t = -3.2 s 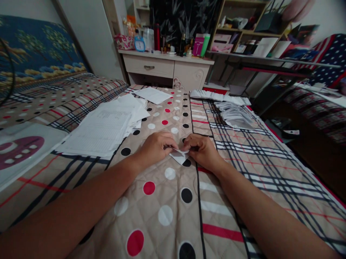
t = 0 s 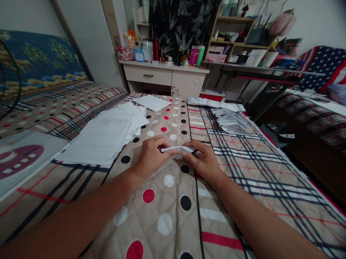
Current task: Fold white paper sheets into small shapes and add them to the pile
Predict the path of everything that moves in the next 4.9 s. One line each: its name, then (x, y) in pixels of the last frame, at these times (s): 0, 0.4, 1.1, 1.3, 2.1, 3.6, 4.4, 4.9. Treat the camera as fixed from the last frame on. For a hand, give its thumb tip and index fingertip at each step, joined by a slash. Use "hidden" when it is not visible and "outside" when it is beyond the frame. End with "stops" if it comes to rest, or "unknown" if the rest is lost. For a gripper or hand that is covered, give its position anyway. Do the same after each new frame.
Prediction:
small folded white paper: (178, 150) (180, 154) (178, 154) (180, 153) (178, 153) (181, 150) (174, 145) (178, 148)
left hand: (177, 150)/(168, 151) (180, 154)/(169, 153) (179, 152)/(171, 153) (174, 149)/(174, 151) (171, 141)/(165, 151) (171, 137)/(165, 152) (174, 142)/(173, 150) (179, 144)/(175, 151)
right hand: (181, 153)/(181, 150) (183, 151)/(184, 157) (182, 151)/(184, 156) (185, 149)/(186, 154) (186, 148)/(195, 160) (190, 143)/(199, 156) (197, 135)/(200, 154) (186, 143)/(187, 146)

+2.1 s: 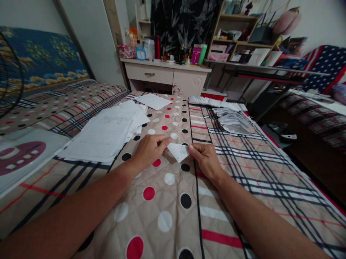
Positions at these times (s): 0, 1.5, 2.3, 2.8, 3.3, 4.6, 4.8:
small folded white paper: (179, 151) (182, 149) (175, 143) (179, 146) (179, 143) (184, 145) (186, 149)
left hand: (172, 139)/(166, 149) (172, 135)/(165, 150) (175, 140)/(173, 148) (180, 142)/(176, 149) (177, 140)/(179, 146) (181, 146)/(179, 152) (181, 150)/(180, 147)
right hand: (187, 146)/(196, 159) (191, 142)/(200, 155) (198, 133)/(201, 152) (187, 141)/(188, 144) (184, 145)/(183, 144) (183, 146)/(181, 145) (183, 148)/(184, 146)

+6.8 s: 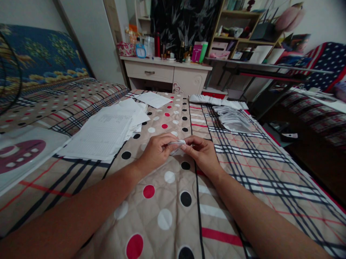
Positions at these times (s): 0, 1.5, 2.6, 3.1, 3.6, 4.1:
left hand: (180, 143)/(183, 146) (181, 144)/(180, 145) (172, 132)/(174, 146) (179, 139)/(175, 148) (176, 136)/(176, 145) (179, 141)/(180, 143)
right hand: (180, 146)/(182, 145) (184, 145)/(188, 149) (173, 152)/(184, 161) (177, 145)/(184, 155) (181, 139)/(183, 149) (180, 146)/(181, 149)

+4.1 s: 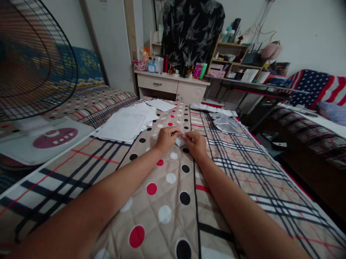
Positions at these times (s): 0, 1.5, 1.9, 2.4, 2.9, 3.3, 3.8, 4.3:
small folded white paper: (181, 139) (182, 140) (182, 138) (184, 139) (184, 137) (183, 138) (183, 138) (180, 131)
left hand: (182, 132)/(183, 134) (178, 145)/(176, 142) (176, 142)/(179, 141) (180, 143)/(179, 141) (180, 139)/(177, 136) (182, 140)/(182, 137) (180, 138)/(181, 137) (187, 138)/(182, 136)
right hand: (183, 136)/(183, 139) (187, 142)/(188, 139) (187, 144)/(188, 144) (184, 145)/(186, 141) (184, 142)/(192, 144) (184, 142)/(191, 143) (183, 141)/(185, 139) (186, 136)/(187, 140)

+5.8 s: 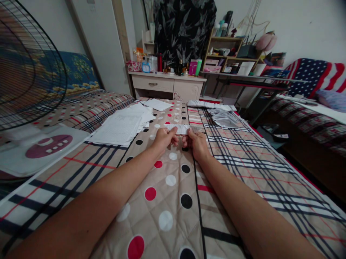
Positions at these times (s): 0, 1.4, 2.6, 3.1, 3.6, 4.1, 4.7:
small folded white paper: (180, 130) (176, 132) (176, 137) (176, 133) (179, 137) stops
left hand: (179, 127)/(177, 138) (157, 115)/(163, 131) (174, 137)/(178, 125) (175, 135)/(173, 127) (174, 136)/(173, 133) (175, 139)/(175, 136) (174, 137)/(174, 137)
right hand: (186, 127)/(185, 137) (179, 133)/(183, 146) (183, 139)/(181, 138) (187, 137)/(185, 135) (188, 136)/(188, 136) (187, 136)/(185, 139) (186, 140)/(186, 140)

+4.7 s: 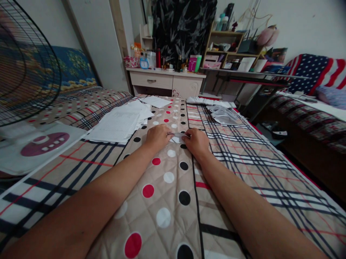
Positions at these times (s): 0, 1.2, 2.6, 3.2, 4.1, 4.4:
small folded white paper: (178, 136) (178, 135) (225, 121) stops
left hand: (172, 135)/(173, 134) (175, 137)/(174, 130) (177, 129)/(178, 130) (176, 134)/(178, 134) (126, 135)/(120, 123) (124, 139)/(123, 128)
right hand: (185, 137)/(185, 137) (187, 139)/(185, 136) (230, 122)/(232, 121) unknown

